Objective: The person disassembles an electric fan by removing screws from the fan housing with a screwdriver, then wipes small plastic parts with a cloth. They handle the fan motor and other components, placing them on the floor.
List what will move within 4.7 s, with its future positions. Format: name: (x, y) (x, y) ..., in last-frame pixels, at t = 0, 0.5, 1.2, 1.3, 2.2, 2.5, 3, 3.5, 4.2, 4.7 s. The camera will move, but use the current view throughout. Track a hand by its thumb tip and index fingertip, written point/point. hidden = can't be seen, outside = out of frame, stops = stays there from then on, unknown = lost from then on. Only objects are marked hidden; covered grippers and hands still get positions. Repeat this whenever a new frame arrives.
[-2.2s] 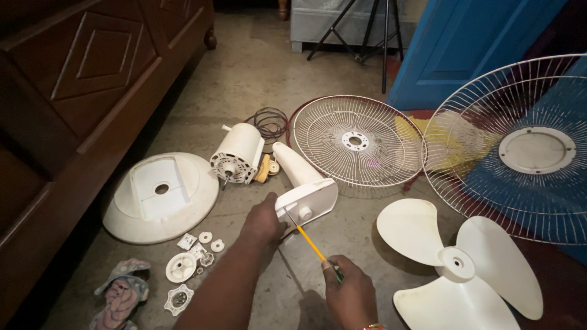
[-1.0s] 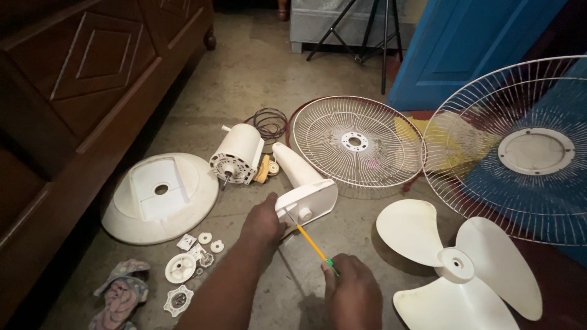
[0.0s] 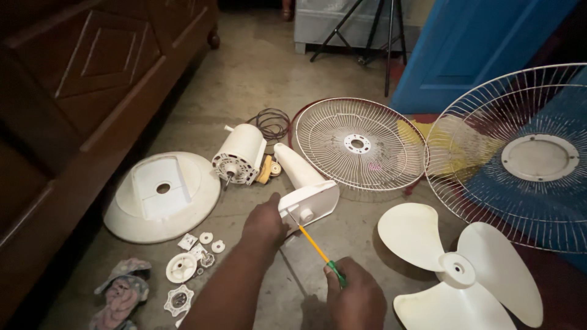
white plastic fan stand column: (305, 189) (306, 188) (306, 189) (306, 190) (304, 189) (301, 187) (295, 184) (295, 182) (295, 182) (301, 187)
yellow screwdriver with green handle: (319, 251) (318, 250) (322, 248) (314, 253) (329, 248) (330, 266) (324, 258) (321, 256) (321, 255) (317, 263)
left hand: (287, 228)/(278, 205) (286, 228)/(279, 203) (288, 228)/(280, 203) (288, 229)/(280, 205) (288, 227)/(277, 204) (287, 222)/(275, 205) (280, 207)/(268, 193) (280, 203)/(268, 188) (281, 203)/(269, 186) (287, 217)/(271, 195)
right hand: (332, 271)/(340, 275) (328, 272)/(335, 268) (330, 265)/(338, 268) (323, 268)/(321, 277) (334, 261)/(338, 261) (342, 281)/(345, 282) (333, 273)/(336, 268) (329, 271)/(331, 265) (329, 270)/(331, 265) (324, 278)/(335, 277)

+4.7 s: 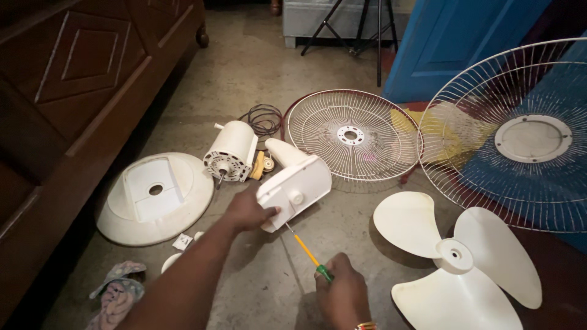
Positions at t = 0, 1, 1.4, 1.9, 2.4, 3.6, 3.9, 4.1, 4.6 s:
left hand: (279, 212)/(263, 191) (285, 222)/(271, 201) stops
right hand: (318, 272)/(329, 269) (319, 284)/(323, 289) (328, 278)/(333, 275) (332, 274)/(338, 276) (329, 274)/(335, 274) (324, 273)/(323, 287) (329, 281)/(336, 283) (325, 274)/(327, 281) (330, 276)/(333, 271)

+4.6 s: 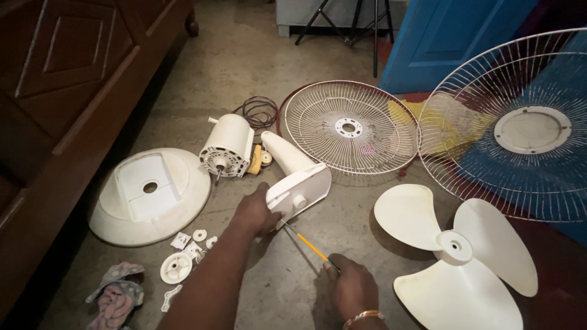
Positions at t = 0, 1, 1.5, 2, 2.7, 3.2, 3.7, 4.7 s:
white plastic fan stand column: (295, 177) (294, 174) (292, 175) (291, 176) (284, 169) (277, 160) stops
yellow screwdriver with green handle: (317, 252) (312, 255) (309, 254) (317, 243) (317, 227) (311, 209) stops
left hand: (283, 216)/(269, 192) (281, 215)/(267, 194) (279, 216)/(264, 195) (280, 216)/(262, 191) (269, 197)/(252, 189) (264, 182)/(249, 177) (265, 180)/(250, 175) (265, 181)/(254, 177)
right hand: (329, 267)/(333, 262) (321, 269)/(330, 268) (325, 260)/(313, 275) (322, 253)/(331, 250) (327, 239)/(334, 233) (319, 217)/(326, 214) stops

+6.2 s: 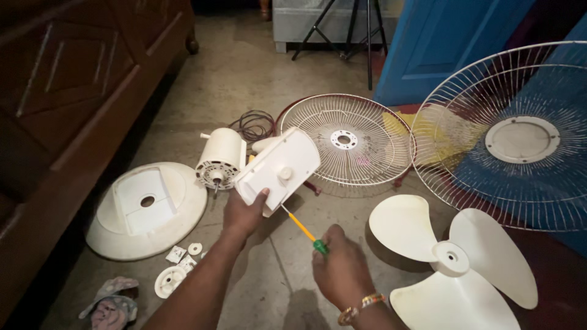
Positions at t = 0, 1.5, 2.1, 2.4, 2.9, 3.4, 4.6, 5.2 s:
white plastic fan stand column: (278, 169) (282, 179) (283, 181) (283, 180) (284, 188) stops
yellow screwdriver with green handle: (307, 234) (301, 249) (301, 250) (310, 244) (310, 236) (303, 239) stops
left hand: (266, 192)/(248, 183) (269, 211)/(245, 202) (270, 213)/(247, 203) (271, 214)/(256, 205) (269, 226)/(250, 213) (268, 216)/(254, 199) (269, 219)/(254, 207) (270, 219)/(254, 208)
right hand: (317, 251)/(327, 248) (310, 256)/(314, 259) (308, 255)/(304, 266) (317, 250)/(318, 259) (317, 244)/(321, 245) (310, 250)/(315, 250) (309, 252)/(313, 254) (309, 252)/(310, 255)

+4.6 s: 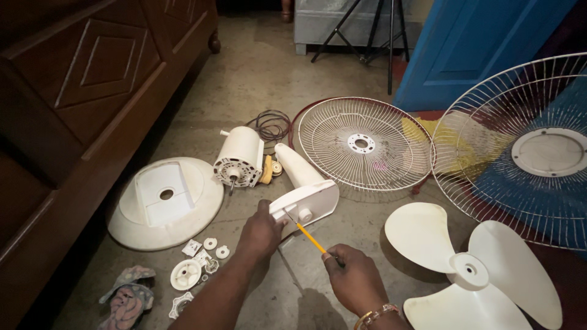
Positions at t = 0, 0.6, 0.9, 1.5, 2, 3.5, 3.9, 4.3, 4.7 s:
yellow screwdriver with green handle: (317, 246) (317, 247) (317, 248) (318, 248) (312, 256) (347, 248) stops
left hand: (285, 222)/(270, 209) (285, 222)/(270, 210) (285, 222)/(269, 210) (285, 222)/(269, 210) (284, 224)/(271, 207) (294, 219)/(283, 196) stops
right hand: (325, 258)/(328, 260) (325, 258)/(325, 261) (326, 259)/(326, 261) (325, 262)/(328, 261) (323, 260)/(313, 270) (354, 259)/(355, 260) stops

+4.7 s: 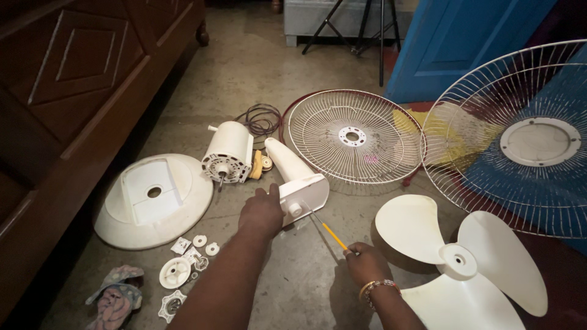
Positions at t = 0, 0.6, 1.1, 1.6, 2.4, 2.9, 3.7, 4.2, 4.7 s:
yellow screwdriver with green handle: (339, 242) (338, 244) (331, 245) (341, 226) (339, 225) (338, 225) (335, 228) (374, 200) (366, 211)
left hand: (284, 214)/(273, 190) (284, 214)/(273, 192) (282, 215)/(275, 186) (280, 215)/(271, 190) (282, 217)/(272, 192) (282, 215)/(272, 190) (282, 214)/(274, 185) (282, 219)/(274, 191) (265, 221)/(260, 211)
right hand: (346, 253)/(348, 253) (340, 256)/(349, 253) (340, 249)/(337, 252) (353, 241)/(350, 242) (347, 237)/(345, 238) (346, 237)/(346, 238) (345, 238)/(333, 243) (378, 226)/(371, 222) (364, 227)/(364, 229)

